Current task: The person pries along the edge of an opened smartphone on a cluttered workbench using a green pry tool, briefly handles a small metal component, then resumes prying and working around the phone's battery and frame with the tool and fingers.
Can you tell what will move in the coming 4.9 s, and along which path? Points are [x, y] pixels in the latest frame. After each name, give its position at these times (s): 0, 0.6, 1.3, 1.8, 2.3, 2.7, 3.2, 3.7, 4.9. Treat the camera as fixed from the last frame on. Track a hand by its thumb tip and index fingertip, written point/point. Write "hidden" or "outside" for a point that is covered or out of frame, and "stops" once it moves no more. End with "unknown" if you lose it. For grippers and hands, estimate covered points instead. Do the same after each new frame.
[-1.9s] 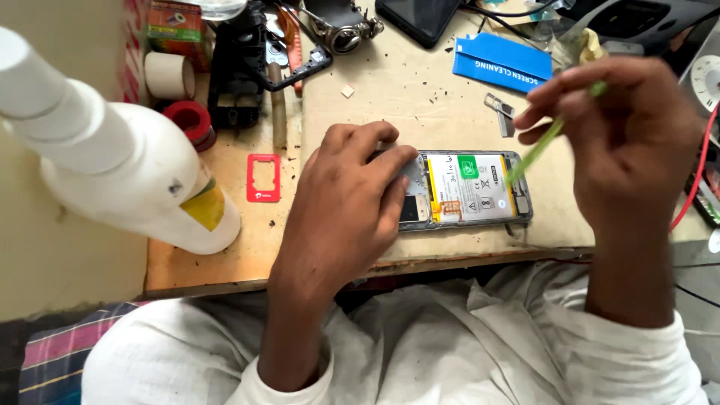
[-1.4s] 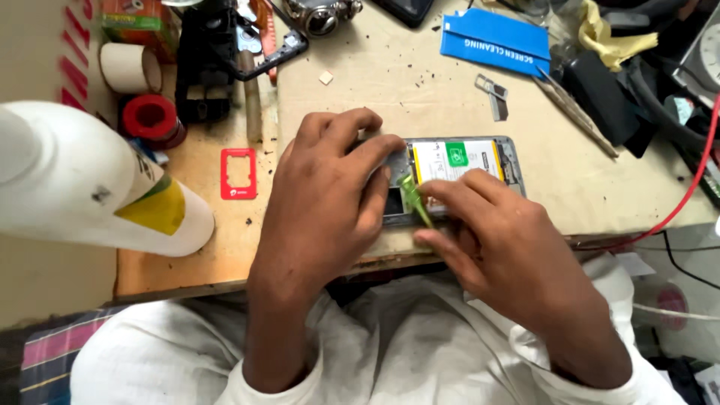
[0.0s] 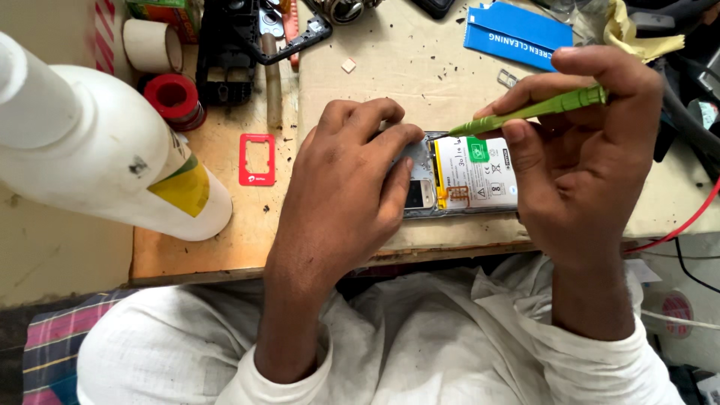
green precision screwdriver: [522, 115] [515, 100] [500, 84] [493, 91] [492, 85] [494, 84] [494, 88] [495, 91] [492, 58]
left hand: [408, 161]/[412, 135] [409, 162]/[414, 135] [409, 163]/[415, 135] [409, 163]/[414, 136] [411, 160]/[414, 132] [411, 163]/[415, 132] [408, 162]/[414, 135] [407, 162]/[412, 135] [398, 149]/[398, 118]
right hand: [508, 122]/[568, 77] [493, 102]/[550, 70] [467, 89]/[524, 63] [457, 109]/[505, 62] [441, 93]/[508, 45] [460, 101]/[523, 59] [453, 99]/[512, 51] [459, 101]/[515, 55] [475, 80]/[477, 67]

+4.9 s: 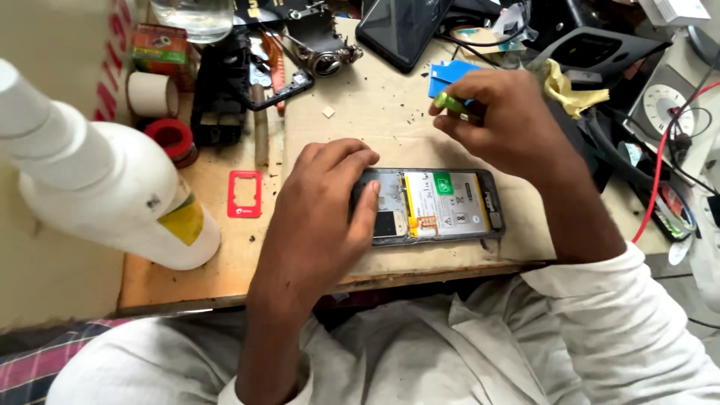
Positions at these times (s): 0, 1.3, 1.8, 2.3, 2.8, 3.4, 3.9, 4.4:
green precision screwdriver: [452, 106] [384, 217] [380, 223] [475, 160] [451, 194] [453, 195] [473, 160] [472, 158]
left hand: [373, 185]/[372, 157] [349, 161]/[358, 138] [344, 158]/[357, 136] [342, 160]/[355, 136] [343, 160]/[354, 140] [343, 160]/[354, 140] [380, 207]/[384, 181] [386, 196]/[382, 186]
right hand: [439, 124]/[441, 113] [398, 231]/[379, 211] [402, 233]/[379, 210] [459, 163]/[452, 148] [456, 187]/[478, 156] [462, 188]/[487, 163] [494, 152]/[508, 130] [491, 147]/[510, 128]

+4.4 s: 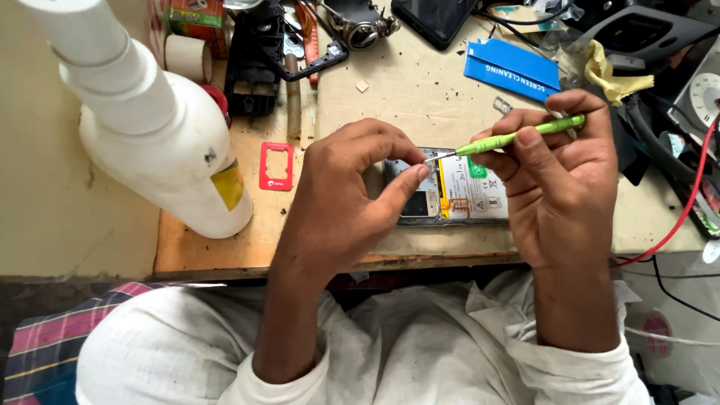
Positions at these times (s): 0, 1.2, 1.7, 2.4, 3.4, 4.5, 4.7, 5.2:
green precision screwdriver: [509, 139] [527, 143] [544, 142] [489, 175] [488, 179] [492, 180] [493, 185] [493, 193]
left hand: [419, 175]/[415, 165] [422, 172]/[423, 159] [403, 169]/[410, 135] [396, 146]/[400, 122] stops
right hand: [531, 128]/[551, 109] [544, 135]/[588, 105] [550, 133]/[605, 108] [500, 174]/[534, 144] [497, 176]/[532, 148] [491, 176]/[534, 148] [488, 186]/[524, 158] [483, 195]/[520, 163]

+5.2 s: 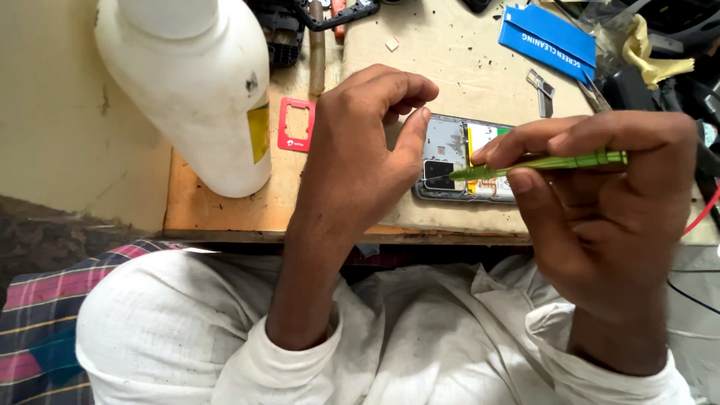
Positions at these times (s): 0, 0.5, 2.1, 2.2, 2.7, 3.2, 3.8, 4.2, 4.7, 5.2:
green precision screwdriver: [531, 166] [517, 128] [499, 141] [499, 141] [500, 142] [524, 164] [555, 129] [525, 197] [560, 234] [589, 183]
left hand: [425, 110]/[430, 89] [423, 106]/[430, 88] [424, 107]/[430, 89] [424, 108]/[430, 90] [423, 107]/[430, 89] [421, 106]/[428, 90] [410, 108]/[418, 93] [377, 90]/[386, 80] [352, 68]/[364, 60] [393, 152]/[404, 91]
right hand: [519, 169]/[567, 134] [537, 104]/[564, 78] [510, 118]/[533, 101] [508, 118]/[533, 101] [510, 120]/[537, 101] [503, 159]/[561, 136] [555, 126]/[597, 117] [527, 199]/[552, 166] [565, 223]/[584, 192] [575, 190]/[637, 152]

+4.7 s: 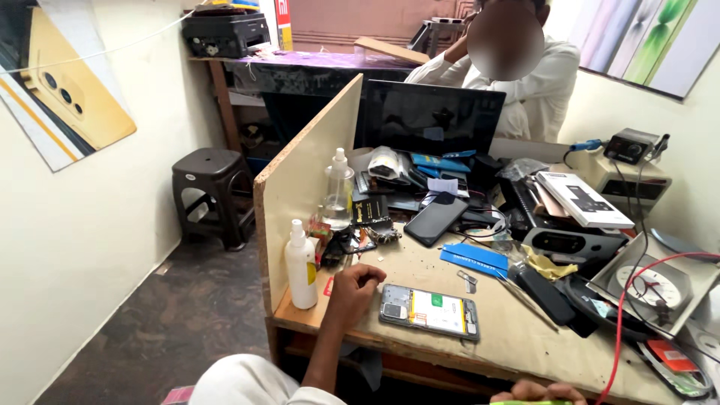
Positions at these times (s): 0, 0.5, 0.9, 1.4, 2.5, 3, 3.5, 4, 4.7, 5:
green precision screwdriver: [534, 402] [491, 331] [426, 293] [415, 294] [416, 294] [399, 294] [397, 289] [399, 293] [399, 296] [437, 272]
left hand: [376, 278]/[383, 275] [387, 317]/[391, 284] [393, 340]/[397, 281] [397, 339]/[403, 295] [399, 337]/[403, 292] [396, 336]/[399, 286] [392, 328]/[393, 284] [393, 332]/[397, 287] [399, 329]/[400, 281] [401, 332]/[400, 287]
right hand: [533, 389]/[542, 362] [486, 337]/[508, 310] [425, 304]/[431, 278] [415, 300]/[418, 275] [407, 297]/[423, 277] [382, 299]/[393, 277] [385, 291]/[396, 273] [402, 300]/[402, 276] [398, 303]/[400, 279] [388, 301]/[391, 280]

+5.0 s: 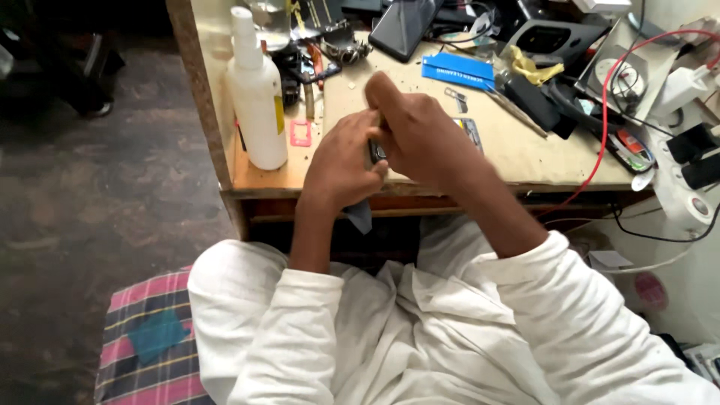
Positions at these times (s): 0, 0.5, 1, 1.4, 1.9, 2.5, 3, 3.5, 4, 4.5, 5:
green precision screwdriver: [434, 83] [488, 28] [429, 84] [432, 78] [431, 151] [439, 155] [468, 132] [458, 141] [465, 143] stops
left hand: [384, 165]/[376, 113] [384, 166]/[375, 108] [387, 172]/[377, 109] [388, 169]/[383, 110] [383, 160]/[380, 114] [383, 161]/[381, 114] [407, 174]/[384, 111] [405, 179]/[381, 111] stops
right hand: [377, 131]/[384, 102] [464, 52]/[465, 43] [420, 96]/[421, 93] [426, 93]/[429, 94] [428, 164]/[428, 151] [446, 160]/[438, 155] [472, 121]/[488, 89] [459, 135]/[472, 103] [467, 137]/[483, 101] [466, 139]/[483, 108] [464, 143]/[484, 111]

